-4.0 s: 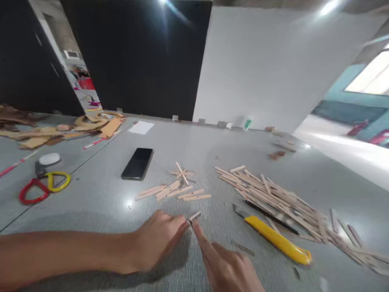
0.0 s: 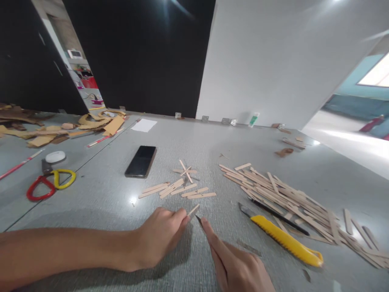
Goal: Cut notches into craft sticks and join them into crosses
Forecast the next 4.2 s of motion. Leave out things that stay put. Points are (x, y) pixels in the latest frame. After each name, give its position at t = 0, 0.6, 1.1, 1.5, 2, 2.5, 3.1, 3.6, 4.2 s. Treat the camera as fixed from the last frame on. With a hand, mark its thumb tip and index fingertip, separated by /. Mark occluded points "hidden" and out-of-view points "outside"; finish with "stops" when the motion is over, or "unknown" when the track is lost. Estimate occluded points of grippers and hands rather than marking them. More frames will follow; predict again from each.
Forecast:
wooden craft stick: (191, 213) (197, 217) (197, 217) (197, 217) (195, 214) (197, 216) stops
left hand: (187, 217)/(180, 232) (186, 226)/(183, 236) (186, 229)/(182, 239) (189, 223)/(183, 234) (188, 221)/(182, 234) (187, 223)/(183, 234) (186, 223)/(183, 234) (188, 226)/(183, 236) (186, 222)/(184, 231)
right hand: (220, 250)/(201, 220) (222, 252)/(200, 216) (223, 253)/(199, 218) (222, 250)/(198, 218) (219, 250)/(200, 221) (222, 253)/(199, 218) (224, 257)/(200, 219) (223, 252)/(200, 223) (224, 257)/(200, 222)

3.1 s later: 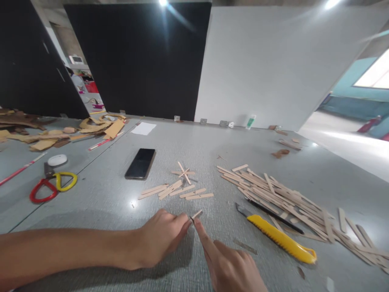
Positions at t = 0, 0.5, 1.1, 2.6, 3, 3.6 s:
left hand: (183, 223)/(181, 234) (186, 225)/(181, 236) (184, 222)/(181, 231) (186, 221)/(182, 232) (186, 220)/(183, 230) (185, 215)/(178, 228)

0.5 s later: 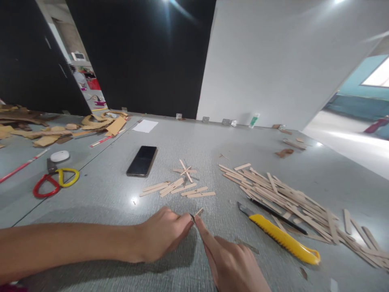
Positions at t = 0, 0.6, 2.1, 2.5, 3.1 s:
left hand: (187, 224)/(182, 234) (185, 220)/(183, 230) (187, 220)/(184, 230) (188, 219)/(184, 229) (187, 214)/(180, 227)

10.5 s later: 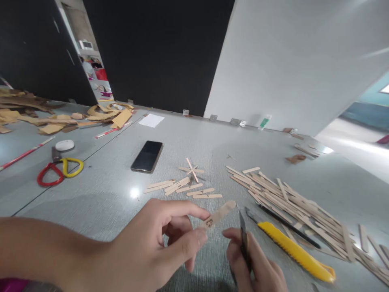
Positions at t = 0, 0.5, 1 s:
wooden craft stick: (215, 217) (215, 219) (219, 228)
yellow utility knife: (292, 247) (300, 248) (295, 216)
left hand: (208, 229)/(210, 220) (208, 230)/(206, 221) (214, 239)/(214, 240)

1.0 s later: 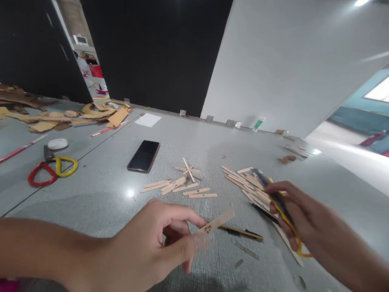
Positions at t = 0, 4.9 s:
wooden craft stick: (213, 225) (223, 269)
left hand: (208, 235)/(208, 237) (208, 266)/outside

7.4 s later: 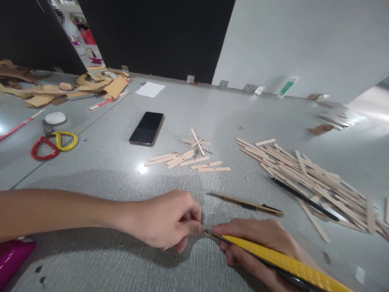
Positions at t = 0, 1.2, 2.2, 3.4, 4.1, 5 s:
wooden craft stick: (205, 232) (204, 234) (203, 233) (205, 234) (208, 221) (210, 219)
yellow utility knife: (280, 261) (282, 265) (280, 269) (290, 264) (289, 259) (252, 260)
left hand: (203, 229)/(191, 240) (203, 232)/(192, 241) (201, 230)/(192, 241) (204, 232)/(191, 242) (210, 221)/(196, 232) (206, 222)/(196, 234)
right hand: (229, 249)/(211, 238) (233, 256)/(218, 250) (229, 248)/(215, 247) (228, 258)/(216, 245) (237, 227)/(234, 227) (222, 233)/(218, 234)

